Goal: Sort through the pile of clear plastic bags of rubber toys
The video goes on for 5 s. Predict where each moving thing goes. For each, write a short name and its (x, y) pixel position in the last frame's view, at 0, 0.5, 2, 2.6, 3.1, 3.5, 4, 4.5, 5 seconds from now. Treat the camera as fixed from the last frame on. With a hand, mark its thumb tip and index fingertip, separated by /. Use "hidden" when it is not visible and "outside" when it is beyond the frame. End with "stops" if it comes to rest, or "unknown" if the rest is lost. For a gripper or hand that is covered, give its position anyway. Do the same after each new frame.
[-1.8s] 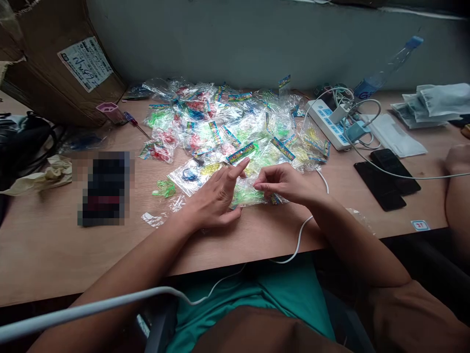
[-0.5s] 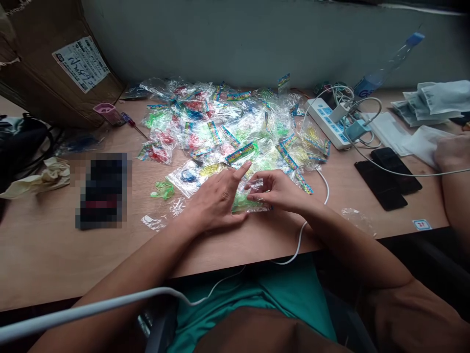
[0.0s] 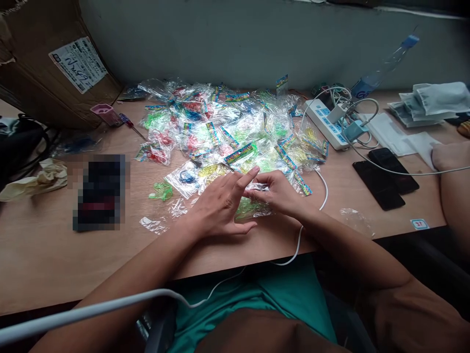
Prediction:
clear bag of green toy with colorful header: (250, 203) (248, 202) (244, 204) (239, 206) (248, 206) (251, 209) (253, 209) (249, 206) (241, 203)
left hand: (254, 220)/(258, 169) (256, 221)/(255, 164) (248, 192)/(234, 204) (246, 186)/(237, 194) (243, 182)/(241, 189) (244, 185)/(243, 181) (240, 183)/(240, 181) (230, 183)/(239, 191) (220, 168)/(231, 193)
right hand: (238, 193)/(249, 196) (243, 202)/(246, 201) (248, 195)/(257, 193) (248, 189)/(249, 189) (251, 187)/(250, 183) (254, 186)/(248, 182) (259, 179)/(255, 183) (258, 181)/(257, 183) (252, 191)/(254, 183)

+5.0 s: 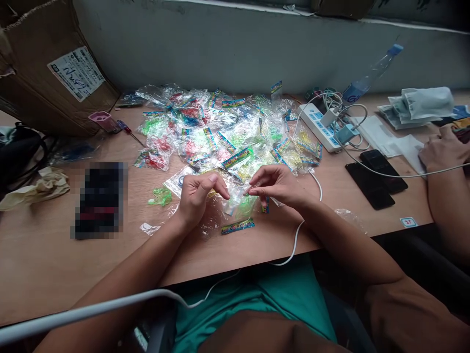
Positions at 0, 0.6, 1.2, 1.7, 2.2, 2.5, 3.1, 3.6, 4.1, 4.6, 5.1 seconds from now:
clear bag of green toy with colorful header: (239, 207) (227, 191) (227, 191) (227, 191) (227, 191) (227, 191) (227, 191) (227, 191) hidden hidden hidden
empty clear plastic wrapper: (351, 220) (351, 220) (351, 220) (351, 220) (351, 220) (351, 220) (385, 213) hidden hidden hidden hidden
left hand: (219, 174)/(229, 198) (240, 185)/(231, 160) (233, 179)/(225, 167) (233, 182)/(227, 171) (222, 171)/(205, 152) (211, 163)/(194, 156) (216, 168)/(198, 153) (231, 180)/(216, 158) (236, 187)/(233, 171) (243, 206)/(247, 192) (242, 202)/(240, 203)
right hand: (250, 195)/(252, 187) (235, 188)/(235, 174) (286, 156)/(286, 141) outside unknown

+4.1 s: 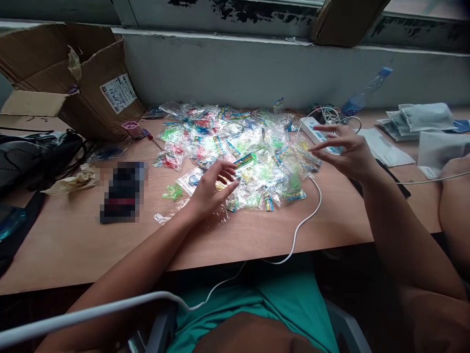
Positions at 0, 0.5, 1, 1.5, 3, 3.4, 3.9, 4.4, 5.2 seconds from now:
green stretchy rubber toy: (173, 191) (173, 191) (173, 191) (173, 191) (173, 191) (173, 191) (173, 191) (175, 189) (155, 196)
empty clear plastic bag: hidden hidden hidden hidden hidden hidden (242, 217) (252, 214) (255, 216)
left hand: (238, 185)/(236, 170) (245, 204)/(249, 192) (244, 201)/(242, 201) (240, 193)/(240, 193) (187, 247)/(189, 219) (189, 244)/(191, 219) (174, 204)/(178, 193) (179, 206)/(182, 193) (159, 204)/(146, 193)
right hand: (314, 152)/(313, 150) (259, 195)/(252, 198) (263, 194)/(258, 194) (261, 203)/(257, 204) (261, 197)/(258, 202) (261, 204)/(254, 204) (251, 228)/(241, 227) (254, 219)/(251, 216) (257, 215)/(255, 214)

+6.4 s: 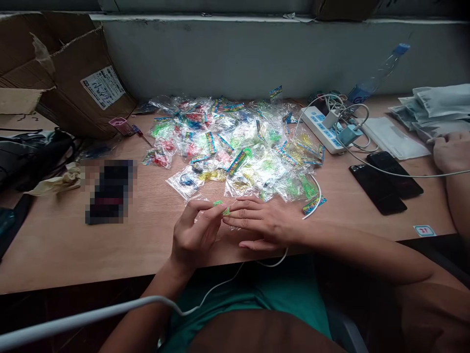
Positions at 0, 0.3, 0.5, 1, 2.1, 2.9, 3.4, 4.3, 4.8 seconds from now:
green stretchy rubber toy: (222, 207) (223, 206) (235, 211) (239, 214) (274, 171) (234, 217) (264, 177) (276, 178) (273, 225)
left hand: (219, 213)/(226, 208) (220, 213)/(225, 206) (229, 220)/(236, 211) (228, 218)/(235, 215) (184, 215)/(185, 216) (180, 214)/(184, 219) (175, 209)/(175, 211) (238, 233)/(242, 209) (233, 225)/(239, 225)
right hand: (241, 248)/(221, 224) (242, 235)/(226, 217) (243, 229)/(238, 218) (245, 214)/(245, 214) (285, 162)/(288, 163) (250, 212)/(243, 212) (265, 180)/(262, 179) (277, 169)/(279, 167) (268, 214)/(267, 218)

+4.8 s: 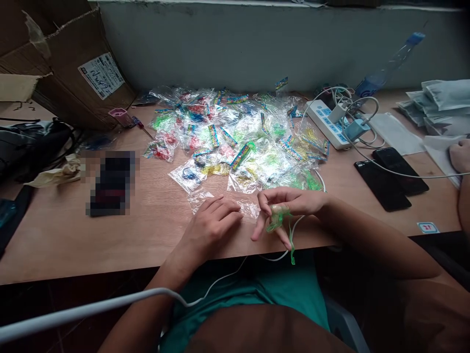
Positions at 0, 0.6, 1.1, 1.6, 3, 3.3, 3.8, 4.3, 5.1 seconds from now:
green stretchy rubber toy: (279, 219) (270, 213) (270, 206) (266, 213) (257, 201) (255, 199) (250, 209) (246, 226) (246, 224)
left hand: (236, 219)/(242, 219) (237, 223)/(249, 218) (230, 216)/(240, 217) (242, 230)/(251, 224) (231, 211)/(235, 209) (233, 213)/(240, 211) (241, 219)/(241, 201) (247, 228)/(254, 219) (240, 228)/(240, 234)
right hand: (273, 208)/(271, 212) (264, 207)/(263, 210) (265, 199)/(267, 200) (263, 212)/(259, 211) (251, 200)/(255, 207) (251, 198)/(256, 208) (249, 209)/(254, 211) (248, 225)/(250, 218) (249, 220)/(254, 218)

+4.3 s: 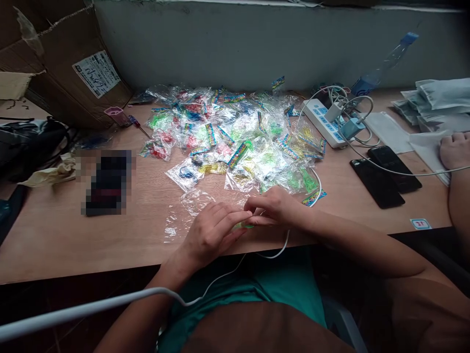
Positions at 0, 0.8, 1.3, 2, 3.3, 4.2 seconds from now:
green stretchy rubber toy: (243, 225) (243, 223) (241, 191) (240, 183) (248, 207) (254, 208)
empty clear plastic bag: (241, 210) (241, 210) (247, 203) (247, 200) (252, 208) (256, 211)
left hand: (244, 226)/(251, 217) (236, 226)/(236, 232) (239, 186)/(228, 184) (239, 187)/(228, 185) (245, 203)/(246, 202) (251, 203)/(252, 206)
right hand: (244, 223)/(247, 216) (245, 218)/(251, 217) (255, 193)/(259, 204) unknown

